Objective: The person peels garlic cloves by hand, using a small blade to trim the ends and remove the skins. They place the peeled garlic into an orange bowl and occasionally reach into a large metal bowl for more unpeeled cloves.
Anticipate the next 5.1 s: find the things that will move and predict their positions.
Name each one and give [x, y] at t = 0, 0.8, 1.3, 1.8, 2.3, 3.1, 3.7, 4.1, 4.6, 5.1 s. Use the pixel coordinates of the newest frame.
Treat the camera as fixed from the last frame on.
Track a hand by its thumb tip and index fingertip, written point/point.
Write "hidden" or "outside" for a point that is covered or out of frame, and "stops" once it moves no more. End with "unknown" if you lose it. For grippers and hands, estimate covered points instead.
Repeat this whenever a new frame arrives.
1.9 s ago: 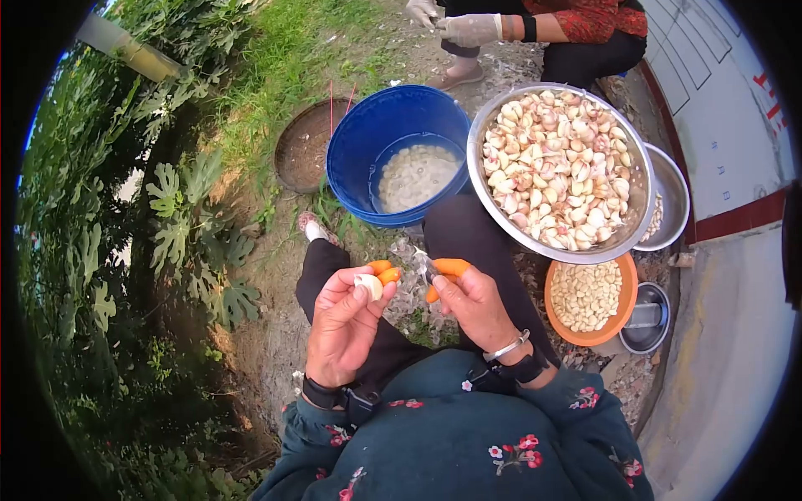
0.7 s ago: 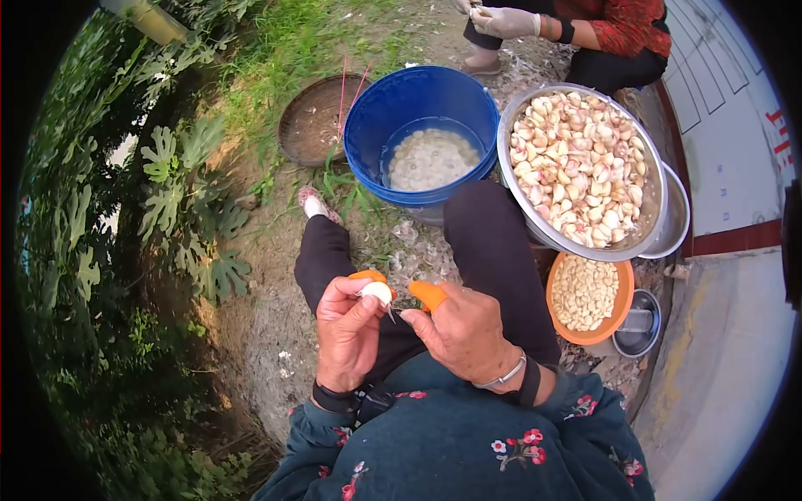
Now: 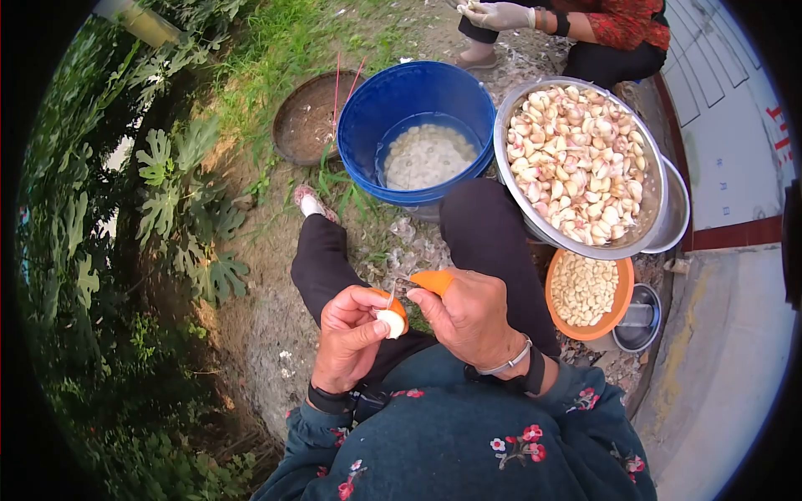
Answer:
small metal blade: [403, 281] [374, 299] [386, 289] [393, 293] [393, 284] [457, 267] [611, 283] [605, 286] [448, 315] [403, 332]
white garlic clove: [390, 323] [367, 308] [375, 302] [383, 303] [377, 302] [431, 292] [590, 283] hidden hidden hidden
white garlic clove: hidden hidden hidden hidden hidden hidden hidden [393, 284] [374, 319] [367, 321]
left hand: [383, 327]/[379, 301] [367, 314]/[355, 301] [359, 305]/[352, 294] [375, 298]/[373, 308] [361, 285]/[372, 301] [408, 281]/[414, 298] [382, 255]/[384, 275] [394, 285]/[400, 268] [383, 331]/[372, 293] [373, 329]/[361, 309]
right hand: [413, 296]/[428, 292] [374, 322]/[370, 299] [376, 316]/[380, 294] [383, 313]/[385, 297] [378, 311]/[377, 295] [441, 292]/[434, 281] [595, 289]/[594, 284] [605, 288]/[594, 290] [448, 333]/[468, 326] [414, 342]/[420, 315]

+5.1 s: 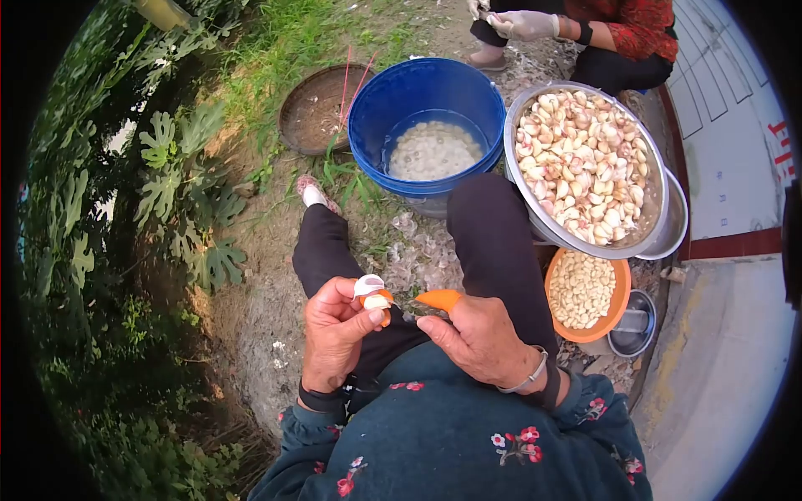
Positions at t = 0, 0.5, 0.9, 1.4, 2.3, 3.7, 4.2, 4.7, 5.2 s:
small metal blade: [411, 317] [409, 315] [408, 317] [410, 324] [403, 319] [393, 312] [388, 301] [395, 282] [396, 271]
white garlic clove: [376, 304] [381, 310] [390, 315] [392, 321] [350, 287] [376, 310] [373, 299] [344, 282] [368, 268]
left hand: [382, 313]/[370, 291] [386, 320]/[372, 303] [395, 326]/[383, 311] [401, 334]/[383, 320] [348, 295]/[348, 268] [376, 313]/[377, 297] [381, 311]/[380, 286] [340, 291]/[340, 266] [370, 279]/[356, 257]
right hand: [422, 327]/[428, 301] [420, 324]/[431, 319] [420, 325]/[431, 318] [422, 328]/[426, 325] [413, 327]/[438, 323] [403, 316]/[411, 316] [399, 303]/[407, 299] [408, 285]/[410, 285] [383, 298]/[394, 272]

